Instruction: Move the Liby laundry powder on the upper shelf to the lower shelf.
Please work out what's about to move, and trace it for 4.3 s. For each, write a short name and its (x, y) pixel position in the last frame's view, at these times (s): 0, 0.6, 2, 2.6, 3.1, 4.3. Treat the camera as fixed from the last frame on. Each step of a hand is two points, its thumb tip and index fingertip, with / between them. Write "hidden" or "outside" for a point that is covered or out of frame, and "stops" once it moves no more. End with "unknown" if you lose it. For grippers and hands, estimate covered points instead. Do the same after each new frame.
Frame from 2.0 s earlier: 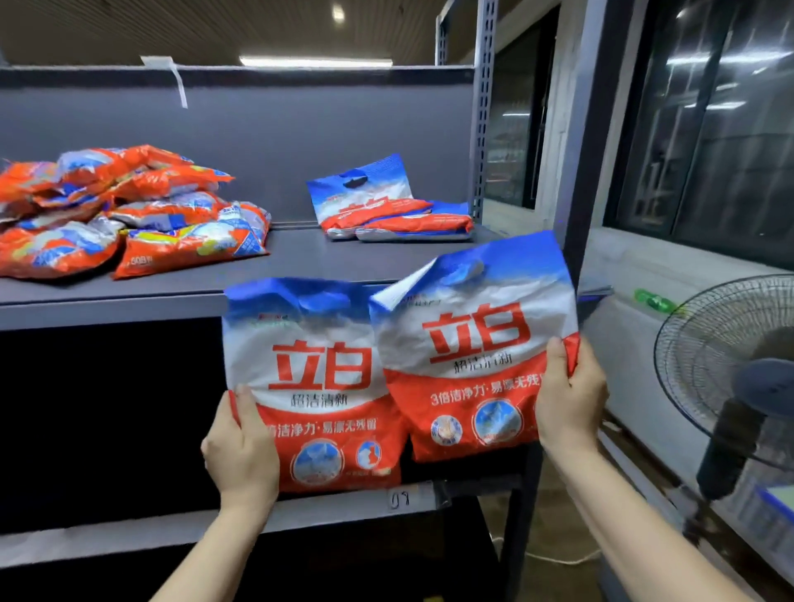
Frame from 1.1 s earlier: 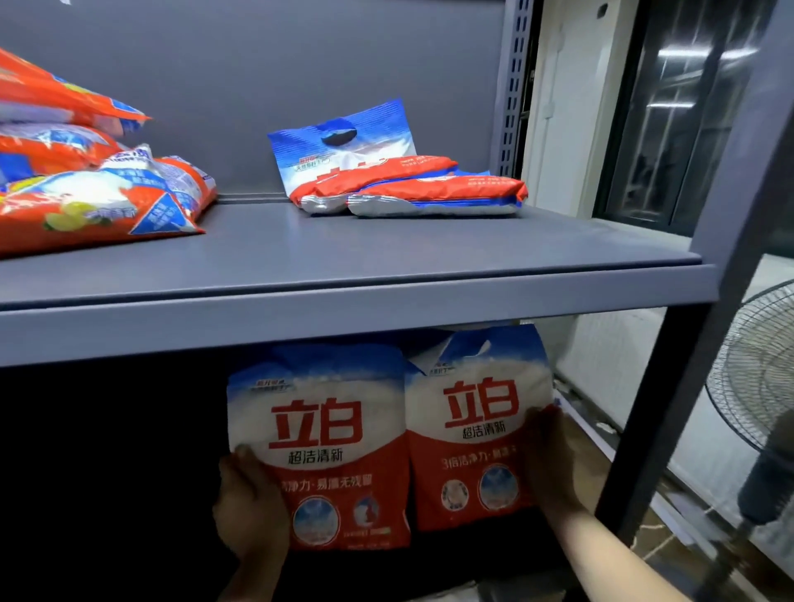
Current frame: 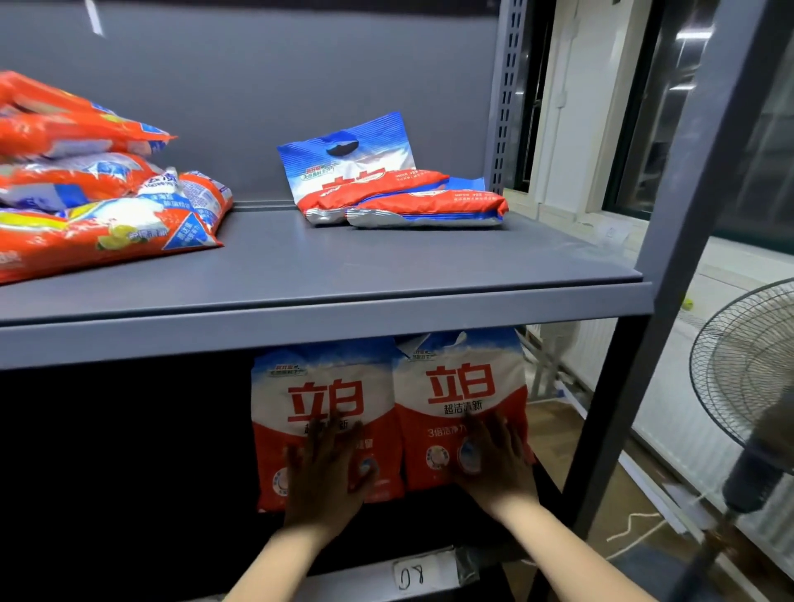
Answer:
red, white and blue Liby powder bag: (354, 174) (354, 174) (358, 179) (343, 171) (261, 126) (305, 458)
red, white and blue Liby powder bag: (429, 206) (429, 206) (424, 211) (456, 197) (498, 135) (484, 428)
left hand: (383, 466)/(359, 418) (396, 403)/(370, 449) (316, 169)/(319, 179) (275, 156)/(292, 151) (87, 110)/(121, 138) (205, 445)/(216, 454)
right hand: (436, 461)/(470, 404) (487, 409)/(486, 413) (476, 191)/(476, 196) (483, 191)/(479, 185) (604, 139)/(566, 143) (577, 431)/(561, 414)

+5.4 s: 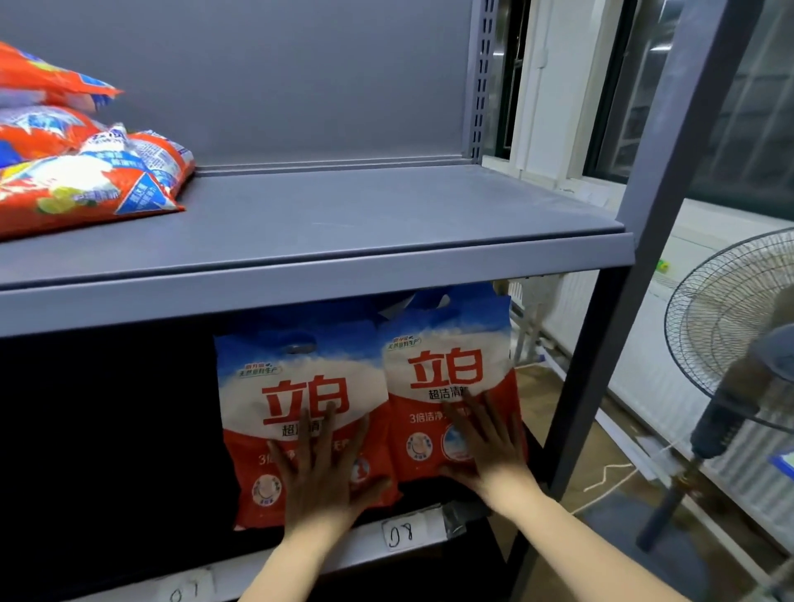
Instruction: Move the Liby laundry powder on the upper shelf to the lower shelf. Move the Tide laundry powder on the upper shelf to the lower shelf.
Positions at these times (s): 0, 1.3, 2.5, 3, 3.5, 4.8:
red, white and blue Liby powder bag: (452, 385) (462, 363) stops
left hand: (389, 477)/(359, 416) (219, 470)/(232, 444) outside outside outside unknown
right hand: (437, 467)/(448, 399) (326, 456)/(306, 408) outside outside outside outside

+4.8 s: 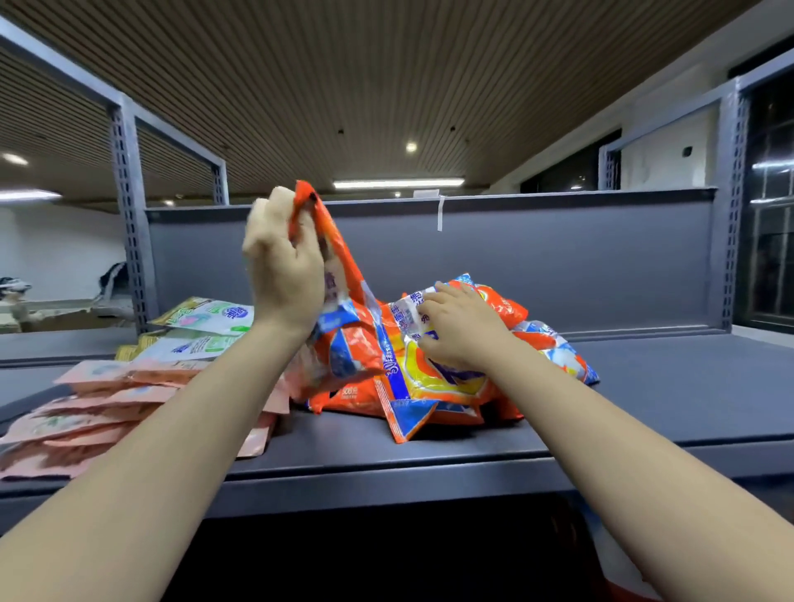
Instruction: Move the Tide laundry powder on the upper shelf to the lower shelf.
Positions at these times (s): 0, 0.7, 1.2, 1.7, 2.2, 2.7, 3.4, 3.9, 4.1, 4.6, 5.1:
orange Tide powder bag: (335, 292) (375, 369) (365, 366) (368, 366) (394, 493) outside (390, 535) (401, 498) (396, 497) (403, 498) (404, 498)
orange Tide powder bag: (434, 354) (497, 375) (534, 354) (549, 384) (620, 487) outside (504, 526) (489, 487) (490, 491) stops
left hand: (295, 205)/(301, 222) (356, 306)/(313, 294) (329, 346)/(323, 350) (307, 345)/(313, 353) (301, 489)/(314, 482) outside (360, 517)/(365, 522) (372, 482)/(381, 487) (370, 484)/(379, 492) (413, 512)/(372, 479) (446, 564)/(449, 532)
right hand: (418, 330)/(420, 308) (473, 330)/(493, 316) (596, 302)/(612, 338) (598, 363)/(602, 360) (701, 452)/(706, 469) (679, 599)/outside (537, 510)/(533, 504) (506, 466)/(508, 468) (502, 477)/(509, 479) (515, 484)/(517, 492) (494, 539)/(492, 503)

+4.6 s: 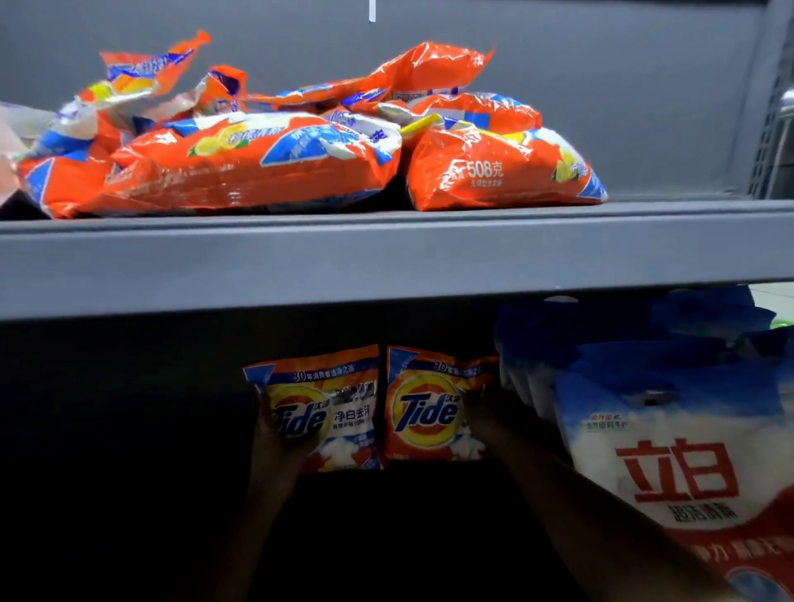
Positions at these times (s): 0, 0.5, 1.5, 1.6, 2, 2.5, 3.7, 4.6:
orange Tide powder bag: (438, 406) (439, 405) (462, 402) stops
orange Tide powder bag: (112, 99) (112, 99) (112, 99) (112, 99) (112, 99) (116, 82) (169, 146) (227, 196)
orange Tide powder bag: (378, 81) (378, 81) (378, 81) (378, 81) (378, 81) (378, 81) outside (398, 127)
left hand: (328, 428)/(278, 391) (370, 491)/(378, 453) (435, 508)/(410, 483) (445, 519)/(406, 497) unknown
right hand: (468, 392)/(471, 403) (436, 459)/(438, 416) (525, 513)/(490, 433) (561, 535)/(544, 488) unknown

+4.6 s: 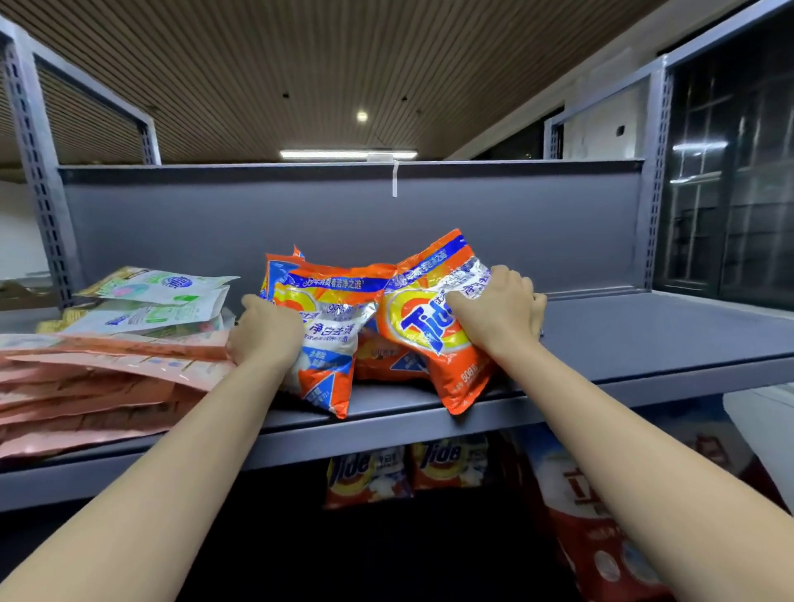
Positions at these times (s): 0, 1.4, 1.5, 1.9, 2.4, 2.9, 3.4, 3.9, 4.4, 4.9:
orange Tide powder bag: (320, 329) (351, 395) (366, 435) (397, 578) (369, 534) (357, 480) (365, 479) (368, 475) (379, 483) (379, 483)
orange Tide powder bag: (437, 319) (534, 363) (556, 406) (571, 554) (496, 513) (455, 462) (457, 465) (459, 463) (470, 470) (470, 470)
left hand: (270, 314)/(253, 312) (256, 368)/(259, 380) (269, 411)/(266, 418) (306, 575)/outside (310, 526)/(314, 534) (316, 475)/(317, 477) (396, 495)/(360, 475) (412, 513)/(408, 472) (429, 515)/(414, 496) (475, 502)/(459, 530)
right hand: (455, 289)/(489, 283) (584, 340)/(578, 343) (592, 363)/(591, 367) (595, 509)/(593, 506) (518, 490)/(513, 477) (481, 447)/(484, 436) (468, 479)/(480, 436) (461, 501)/(451, 469) (487, 520)/(474, 485) (514, 501)/(503, 489)

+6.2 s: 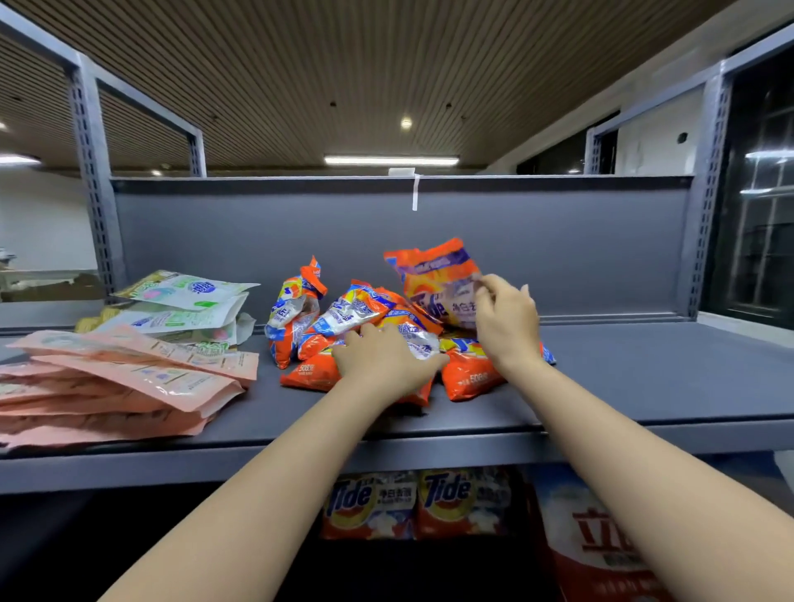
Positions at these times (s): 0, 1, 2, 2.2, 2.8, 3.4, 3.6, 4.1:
orange Tide powder bag: (366, 364) (362, 307) (422, 358) (425, 367) (414, 417) outside outside (357, 539)
orange Tide powder bag: (440, 285) (502, 291) (523, 285) (526, 285) (624, 348) (596, 551) (561, 583) (477, 529)
left hand: (447, 354)/(386, 334) (328, 317)/(347, 305) (386, 336)/(350, 339) (394, 345)/(363, 353) (328, 379)/(341, 410) (315, 580)/outside (302, 591)/outside (327, 521)/(331, 521)
right hand: (489, 285)/(473, 286) (540, 282)/(553, 285) (545, 308)/(553, 309) (549, 309)/(550, 311) (712, 358)/(672, 369) (683, 507)/(705, 584) (630, 540)/outside (518, 501)/(509, 499)

